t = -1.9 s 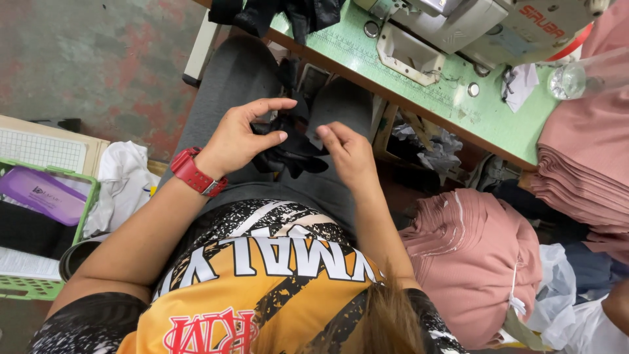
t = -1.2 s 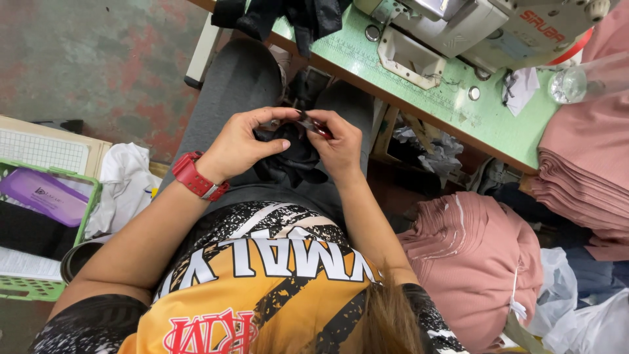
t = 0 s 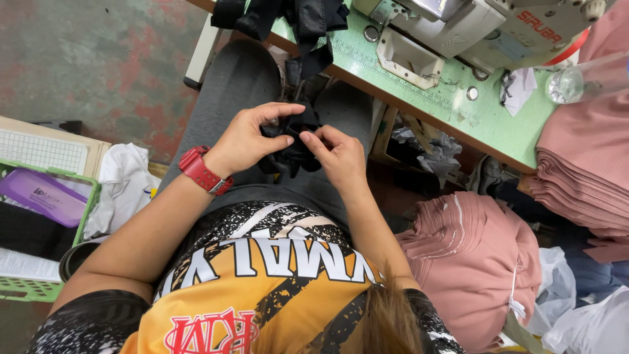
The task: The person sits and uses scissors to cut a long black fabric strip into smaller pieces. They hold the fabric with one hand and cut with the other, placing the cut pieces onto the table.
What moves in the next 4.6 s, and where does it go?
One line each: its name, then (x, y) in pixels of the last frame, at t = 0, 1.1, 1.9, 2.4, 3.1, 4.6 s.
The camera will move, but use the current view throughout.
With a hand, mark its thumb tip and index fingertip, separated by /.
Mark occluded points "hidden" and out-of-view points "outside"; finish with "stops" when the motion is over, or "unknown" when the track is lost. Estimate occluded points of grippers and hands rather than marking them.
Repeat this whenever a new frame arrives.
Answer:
small thread snips: hidden (315, 137) (314, 115) (314, 102) (308, 109) (328, 85)
long black fabric strip: (313, 39) (312, 41) (309, 39) (309, 37) (311, 32) (309, 5)
bunch of black fabric pieces: (292, 143) (294, 153) (289, 136) (290, 137) (284, 125) (306, 116)
left hand: (293, 141)/(303, 108) (294, 148)/(303, 110) (293, 124)/(297, 88) (292, 130)/(298, 93) (294, 95)/(297, 76) (303, 107)/(317, 52)
right hand: (304, 134)/(310, 145) (309, 133)/(316, 110) (319, 120)/(316, 129) (315, 105)/(316, 112) (299, 113)/(303, 101) (332, 81)/(330, 107)

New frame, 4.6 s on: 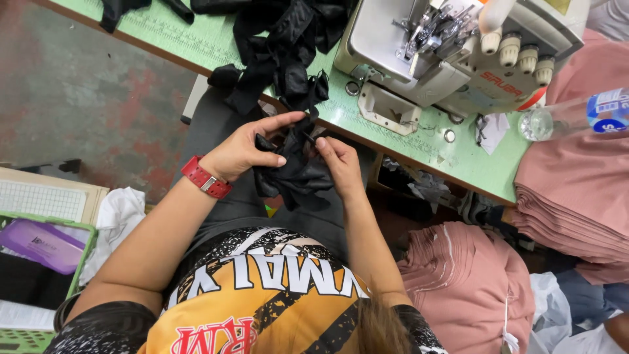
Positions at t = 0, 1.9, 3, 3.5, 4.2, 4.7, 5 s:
small thread snips: (313, 140) (359, 90) (323, 148) (317, 151) (309, 155) (288, 172) (287, 168)
long black fabric strip: (293, 69) (287, 53) (293, 78) (290, 75) (286, 71) stops
small bunch of black fabric pieces: hidden hidden (296, 163) (278, 168) (268, 152) (275, 146) (276, 156)
left hand: (289, 165)/(300, 115) outside (291, 162)/(297, 114) (278, 171)/(291, 127) (266, 150)/(270, 128) (277, 149)/(271, 131) (276, 155)/(282, 126)
right hand: (315, 137)/(316, 158) (336, 94)/(347, 103) (336, 148)/(316, 161) (308, 149)/(302, 156) (291, 155)/(299, 145) (276, 171)/(278, 159) (299, 152)/(294, 155)

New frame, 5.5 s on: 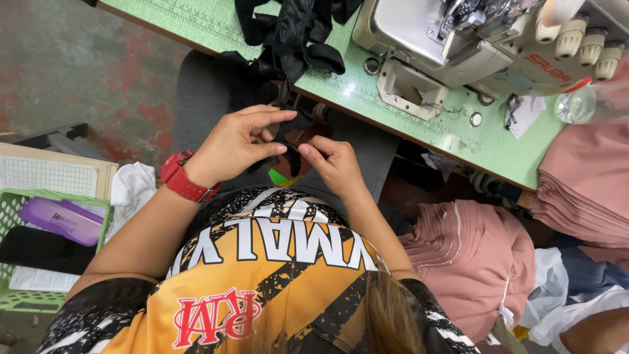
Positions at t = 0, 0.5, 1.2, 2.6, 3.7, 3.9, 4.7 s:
small thread snips: (295, 148) hidden hidden (341, 91) (298, 118) (294, 117) (283, 114)
long black fabric strip: (293, 51) (293, 52) (293, 48) (305, 31) (283, 44) stops
small bunch of black fabric pieces: (289, 152) (286, 153) (278, 147) hidden (274, 137) (273, 145) (260, 152)
left hand: (285, 150)/(292, 112) (286, 153)/(293, 113) (276, 150)/(286, 130) (303, 73)/(268, 63) (282, 124)/(267, 90) (284, 128)/(270, 91) (278, 140)/(282, 99)
right hand: (303, 146)/(304, 157) (303, 140)/(305, 156) (299, 115)/(307, 134) (328, 90)/(328, 80) (309, 124)/(304, 139) (304, 121)/(300, 135) (286, 119)/(289, 131)

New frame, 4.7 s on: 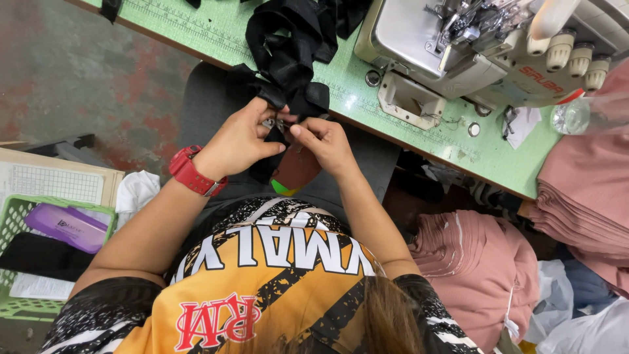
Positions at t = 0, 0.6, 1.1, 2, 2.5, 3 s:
small thread snips: (288, 123) (298, 123) (326, 125) (249, 151) (239, 203) hidden
small bunch of black fabric pieces: (265, 159) (263, 99) (250, 141) (206, 183) (203, 214) (211, 222)
left hand: (283, 148)/(287, 109) (264, 96)/(256, 70) (231, 146)/(257, 136) (195, 205)/(202, 194) (186, 241)/(196, 231) (180, 256)/(206, 248)
right hand: (291, 128)/(293, 140) (297, 130)/(301, 137) (324, 134)/(322, 144) (235, 163)/(234, 138) (237, 205)/(237, 189) (230, 216)/(239, 207)

